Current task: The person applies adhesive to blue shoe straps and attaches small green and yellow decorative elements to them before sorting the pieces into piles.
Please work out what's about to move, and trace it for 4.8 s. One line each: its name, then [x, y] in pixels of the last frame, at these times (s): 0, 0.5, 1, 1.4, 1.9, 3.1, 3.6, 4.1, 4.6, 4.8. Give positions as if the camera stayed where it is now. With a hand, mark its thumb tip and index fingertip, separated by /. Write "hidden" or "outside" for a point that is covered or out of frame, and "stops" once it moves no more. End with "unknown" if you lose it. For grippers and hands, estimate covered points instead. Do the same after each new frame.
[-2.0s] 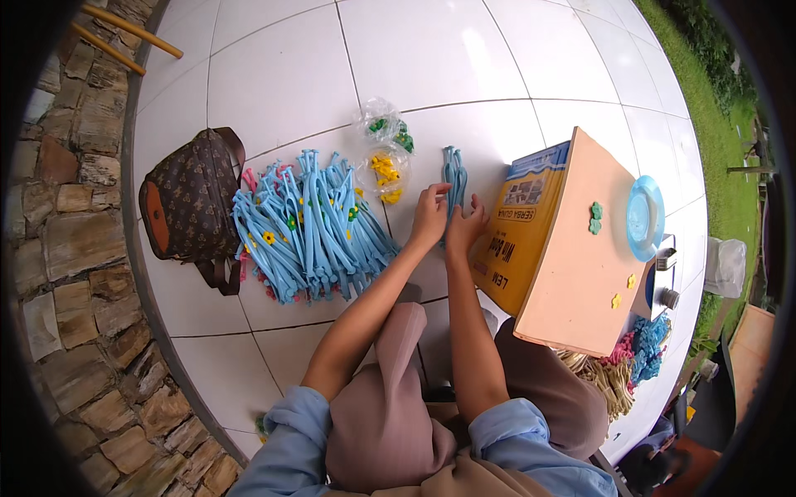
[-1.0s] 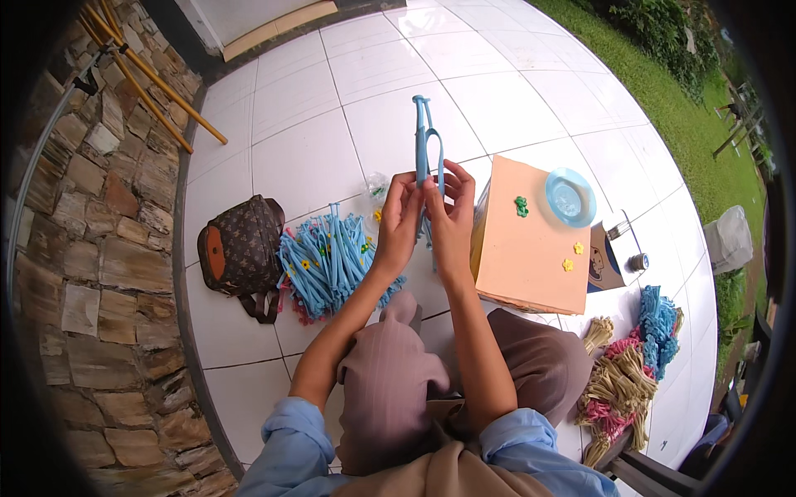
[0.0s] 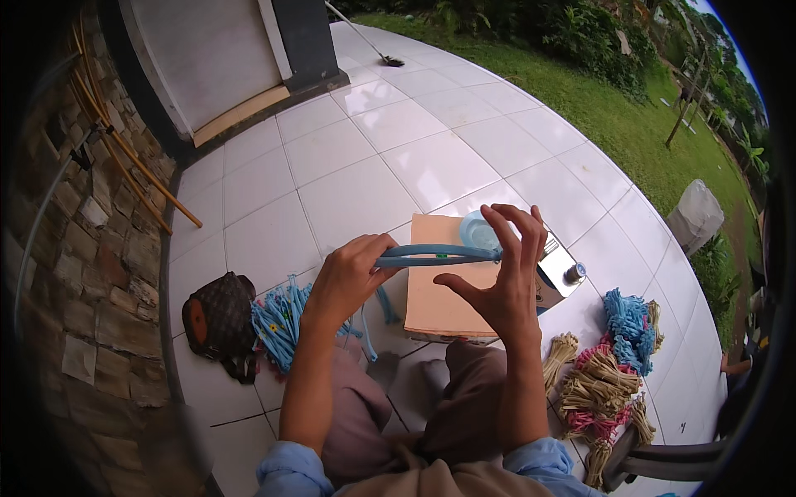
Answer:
pair of blue sandal straps: [417, 256] [427, 247] [411, 233] [382, 223] [411, 253] [417, 215] [407, 223] [415, 238] [410, 226] [406, 230]
small green flower decoration: [442, 253] [442, 253] [442, 253] [442, 253] [442, 253] [442, 253] [438, 262] [444, 270] [425, 229] [420, 229]
left hand: [396, 263]/[389, 253] [405, 246]/[395, 234] [403, 231]/[413, 241] [378, 216]/[388, 231] [402, 250]/[397, 273] [408, 216]/[413, 234] [404, 220]/[408, 238] [417, 232]/[416, 248] [423, 216]/[425, 232] [428, 227]/[430, 237]
right hand: [442, 273]/[481, 209] [485, 251]/[491, 234] [525, 224]/[521, 224] [445, 295]/[453, 283] [497, 228]/[513, 199] [445, 269]/[456, 254] [447, 269]/[456, 263] [452, 275]/[457, 269] [451, 235]/[451, 228] [445, 234]/[445, 224]

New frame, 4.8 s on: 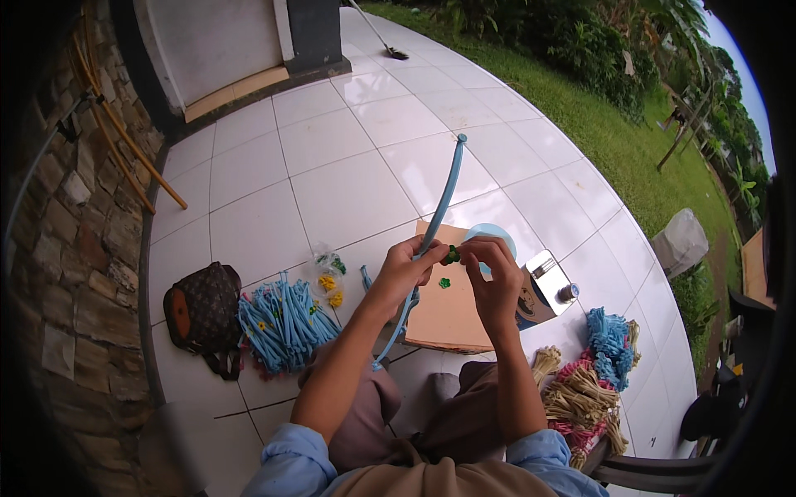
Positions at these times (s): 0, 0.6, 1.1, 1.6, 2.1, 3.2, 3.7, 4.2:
pair of blue sandal straps: [423, 246] [421, 238] [444, 247] [454, 243] [446, 241] [371, 222] [396, 273] [418, 244]
small green flower decoration: [450, 255] [463, 239] [453, 235] [452, 234] [443, 239] [337, 193] [380, 307] hidden
left hand: [447, 246]/[446, 255] [433, 241]/[437, 253] [440, 250]/[445, 265] [443, 254]/[447, 265] [441, 264]/[447, 266] [354, 215]/[351, 199] [385, 275]/[415, 245] [396, 258]/[405, 244]
right hand: [464, 255]/[467, 246] [469, 247]/[477, 239] [462, 246]/[464, 246] [459, 242]/[462, 245] [449, 242]/[463, 235] [394, 279]/[394, 237] [398, 252]/[398, 235] [469, 232]/[467, 206]

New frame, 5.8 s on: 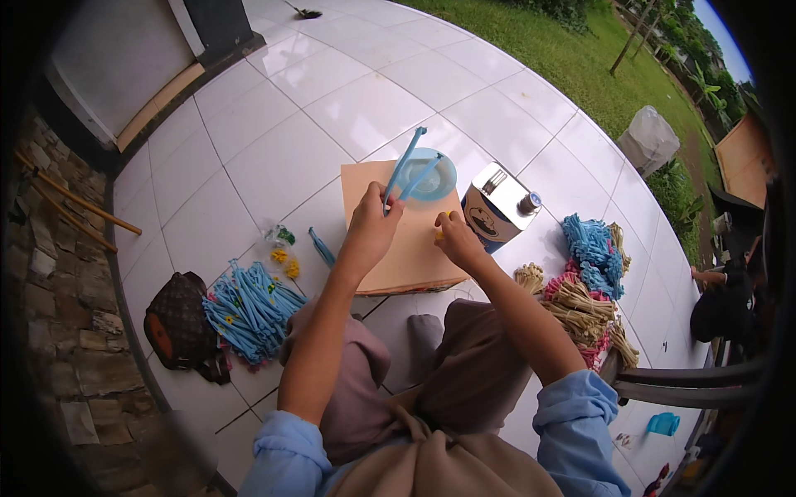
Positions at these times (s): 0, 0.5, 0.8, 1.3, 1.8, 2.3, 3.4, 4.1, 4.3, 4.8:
pair of blue sandal straps: [396, 193] [377, 185] [373, 176] [359, 173] [351, 191] [353, 193] [365, 193] [211, 278] [227, 289] [254, 294]
small yellow flower decoration: [439, 231] [436, 205] [421, 185] [412, 184] [393, 177] [388, 172] [388, 175] [221, 273] hidden hidden
left hand: [402, 203]/[390, 204] [396, 190]/[380, 196] [402, 184]/[375, 192] [375, 181]/[358, 191] [369, 185]/[350, 189] [372, 190]/[352, 194] [387, 197]/[359, 191] [184, 261]/[166, 252] [203, 269]/[195, 268] [226, 281]/[221, 275]
right hand: [437, 242]/[440, 226] [443, 209]/[441, 202] [429, 184]/[425, 168] [414, 183]/[419, 173] [398, 176]/[395, 175] [390, 172]/[389, 174] [387, 161]/[426, 139] [251, 261]/[253, 224] [234, 318]/[230, 277] [252, 276]/[248, 262]

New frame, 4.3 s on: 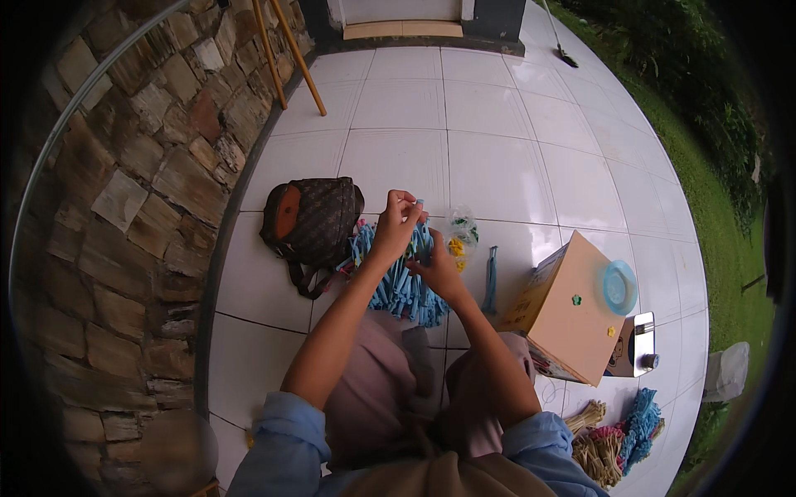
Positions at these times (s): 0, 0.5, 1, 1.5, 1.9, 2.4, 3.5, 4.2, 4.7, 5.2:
pair of blue sandal straps: [420, 242] [419, 259] hidden hidden hidden hidden hidden hidden hidden hidden
pair of blue sandal straps: [490, 281] [490, 281] [491, 277] [495, 258] [570, 209] [664, 269] [632, 295] [631, 298] [612, 274] [608, 279]
left hand: [417, 209]/[409, 200] [407, 229]/[406, 220] [485, 287]/[487, 282] [489, 267]/[491, 266] [564, 223]/[560, 217] [643, 264]/[636, 260] [590, 282]/[585, 272] [599, 282]/[591, 289] [604, 269]/[591, 267] [602, 282]/[585, 276]
right hand: [403, 269]/[425, 233] [427, 243]/[433, 229] [492, 292]/[498, 285] [490, 275]/[495, 272] [562, 237]/[567, 226] [655, 284]/[656, 283] [652, 316]/[671, 301] [668, 319]/[676, 323] [660, 312]/[669, 313] [602, 333]/[611, 324]

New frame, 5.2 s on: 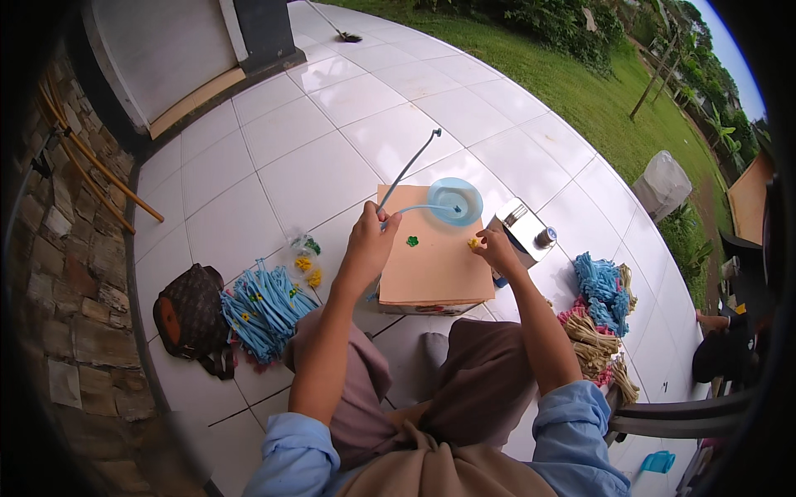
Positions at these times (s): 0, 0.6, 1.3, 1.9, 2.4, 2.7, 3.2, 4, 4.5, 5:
pair of blue sandal straps: [388, 211] [395, 205] [384, 210] [388, 208] [389, 214] [390, 215] [391, 217] [405, 212] [396, 208] [354, 219]
small yellow flower decoration: [475, 244] [459, 233] [425, 226] [451, 193] [431, 196] [425, 193] [422, 192] [437, 195] [414, 192] hidden
left hand: [401, 215]/[381, 222] [417, 208]/[395, 213] [420, 212]/[387, 210] [408, 203]/[386, 209] [413, 206]/[384, 218] [414, 208]/[386, 221] [412, 210]/[385, 224] [423, 214]/[396, 226] [409, 209]/[383, 217] [325, 191]/[320, 181]
right hand: [473, 248]/[476, 234] [460, 237]/[464, 231] [430, 234]/[439, 217] [453, 198]/[453, 193] [440, 197]/[442, 197] [434, 196]/[436, 197] [431, 195]/[435, 197] [426, 194]/[424, 196] [417, 187]/[411, 186] [367, 232]/[362, 212]

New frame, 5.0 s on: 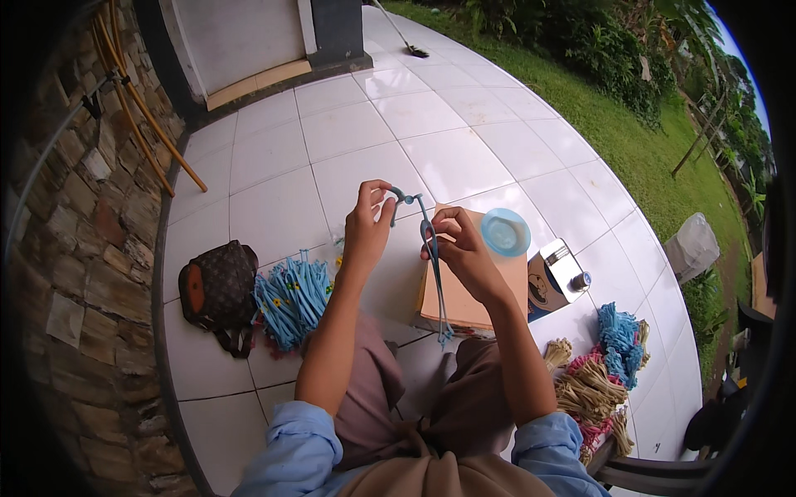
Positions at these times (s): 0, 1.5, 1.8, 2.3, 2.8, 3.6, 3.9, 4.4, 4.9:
pair of blue sandal straps: [423, 230] [402, 220] [408, 219] [435, 230] [419, 238] [429, 237] [434, 243] [438, 246] [445, 243]
small green flower decoration: [464, 261] [464, 261] [464, 261] [464, 261] [464, 261] [466, 241] [468, 267] [471, 266] [494, 246]
left hand: [399, 198]/[395, 187] [398, 196]/[419, 203] [403, 201]/[420, 217] [429, 233]/[434, 252] [423, 230]/[428, 242] [442, 230]/[437, 241] [462, 247]/[446, 244] [468, 263]/[448, 251] [457, 234]/[451, 250]
right hand: [434, 245]/[433, 225] [489, 215]/[508, 207] [470, 231]/[493, 214] [510, 214]/[520, 196] [467, 256]/[471, 240] [461, 250]/[469, 237] [466, 274]/[473, 258] [466, 277]/[476, 258] [491, 258]/[502, 252]

